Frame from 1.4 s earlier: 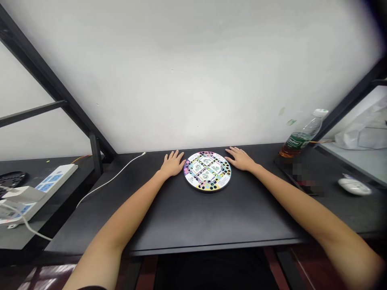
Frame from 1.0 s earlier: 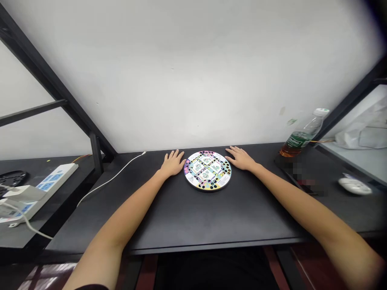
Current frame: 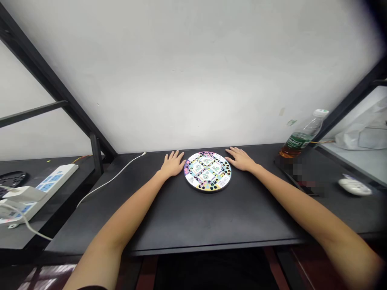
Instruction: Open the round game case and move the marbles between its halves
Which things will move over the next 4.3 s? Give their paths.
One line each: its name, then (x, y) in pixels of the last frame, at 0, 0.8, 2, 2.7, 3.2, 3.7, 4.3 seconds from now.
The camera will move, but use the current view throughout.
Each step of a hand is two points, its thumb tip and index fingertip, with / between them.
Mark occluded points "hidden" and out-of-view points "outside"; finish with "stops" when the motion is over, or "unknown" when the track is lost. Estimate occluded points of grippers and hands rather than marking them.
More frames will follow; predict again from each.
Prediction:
round game case lid with printed top and black inside: (207, 171) (207, 171) (207, 173) (235, 161) (239, 165) (243, 161) (251, 159)
round game base with colorful star board: hidden hidden hidden (204, 172) (196, 169) stops
right hand: (225, 158)/(226, 150) (225, 158)/(226, 150) (200, 149)/(205, 152) (226, 126)/(239, 133) (226, 162)/(233, 163) (227, 150)/(232, 146) (233, 161)/(236, 159)

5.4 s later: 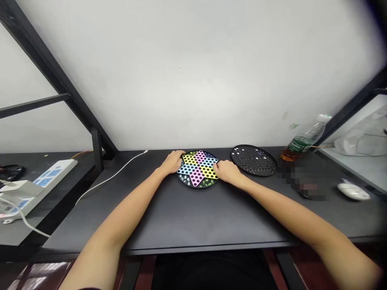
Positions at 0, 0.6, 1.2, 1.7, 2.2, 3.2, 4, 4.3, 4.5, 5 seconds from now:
bunch of red marbles: (216, 167) (233, 155) (246, 145) (241, 148) (242, 147) (247, 146) stops
bunch of red marbles: hidden (218, 166) (218, 166) (218, 166) (218, 166) (217, 165) (215, 166) (218, 164) (219, 162) (223, 158)
right hand: (215, 164)/(219, 171) (233, 146)/(238, 153) (242, 147)/(247, 146) (239, 163)/(245, 162) (242, 152)/(241, 150) (216, 165)/(219, 165) (212, 164)/(216, 171) (213, 166)/(217, 173) (214, 165)/(218, 174) (220, 154)/(224, 160)

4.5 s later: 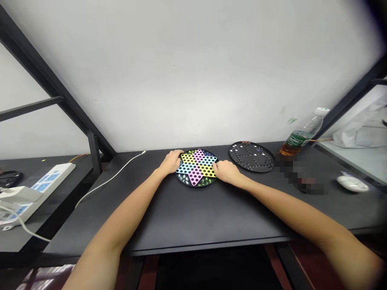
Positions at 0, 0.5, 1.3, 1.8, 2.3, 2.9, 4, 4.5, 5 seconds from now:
bunch of red marbles: (218, 160) (221, 156) (249, 143) (251, 142) (258, 148) (257, 144) (253, 144) stops
bunch of green marbles: hidden hidden hidden hidden hidden (205, 181) (205, 181) (214, 160) hidden
left hand: (179, 158)/(184, 153) (179, 159)/(184, 153) (179, 158)/(184, 153) (179, 158)/(184, 153) (179, 158)/(184, 153) (179, 158)/(184, 153) (182, 161)/(180, 164) (196, 165)/(196, 161) (195, 165)/(197, 161)
right hand: (213, 163)/(217, 171) (218, 152)/(222, 157) (247, 138)/(248, 141) (253, 148)/(249, 144) (256, 152)/(260, 152) (252, 147)/(256, 149) (221, 162)/(213, 161) (213, 159)/(214, 158) (213, 159)/(215, 160)

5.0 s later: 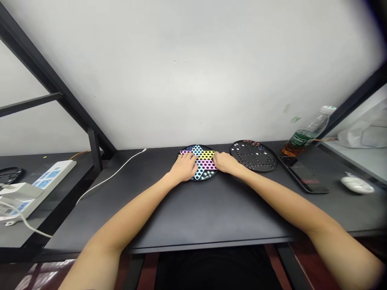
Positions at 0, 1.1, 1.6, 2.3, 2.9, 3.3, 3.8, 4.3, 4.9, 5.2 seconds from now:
bunch of green marbles: hidden (216, 159) (216, 159) (216, 159) (216, 159) (216, 159) (216, 159) (215, 158) (238, 147) (249, 142)
right hand: (214, 157)/(216, 159) (229, 143)/(232, 150) (258, 146)/(264, 148) (264, 148)/(265, 144) (264, 147)/(264, 145) (265, 146)/(266, 144) (255, 144)/(260, 145) (214, 157)/(216, 159) (210, 157)/(215, 163) (210, 156)/(216, 164)

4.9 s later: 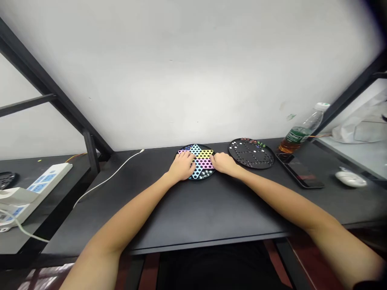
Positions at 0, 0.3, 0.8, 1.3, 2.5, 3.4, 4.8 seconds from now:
bunch of green marbles: (235, 145) (246, 140) (267, 128) (262, 141) (261, 144) (266, 148) (262, 148)
right hand: (208, 156)/(213, 162) (208, 155)/(214, 163) (266, 119)/(264, 129) (258, 137)/(260, 144) (258, 146)/(260, 145) (265, 149)/(269, 147) (210, 161)/(215, 164)

